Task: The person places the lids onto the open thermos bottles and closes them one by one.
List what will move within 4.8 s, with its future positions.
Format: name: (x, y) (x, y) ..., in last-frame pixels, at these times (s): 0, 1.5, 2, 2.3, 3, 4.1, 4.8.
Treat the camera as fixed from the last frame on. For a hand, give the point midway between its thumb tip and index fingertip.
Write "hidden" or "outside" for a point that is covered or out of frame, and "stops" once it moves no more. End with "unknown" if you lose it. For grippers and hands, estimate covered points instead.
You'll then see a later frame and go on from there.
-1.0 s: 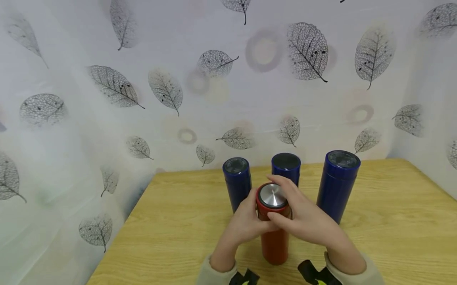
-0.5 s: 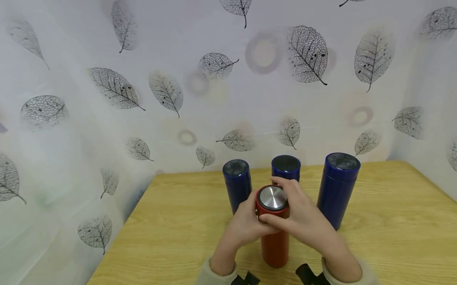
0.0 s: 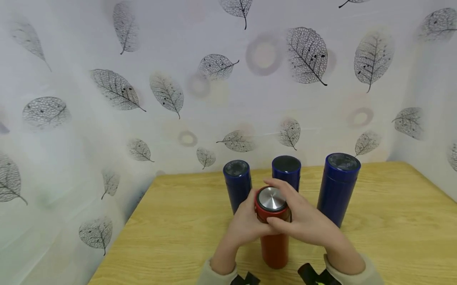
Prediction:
red thermos bottle: (274, 240) (272, 241) (272, 242) (272, 242) (271, 243) (267, 245) (217, 226)
red thermos lid with silver top: (272, 203) (271, 203) (270, 204) (271, 203) (270, 205) (266, 208) (207, 192)
left hand: (277, 206) (273, 212) (274, 213) (273, 211) (272, 215) (269, 215) (214, 197)

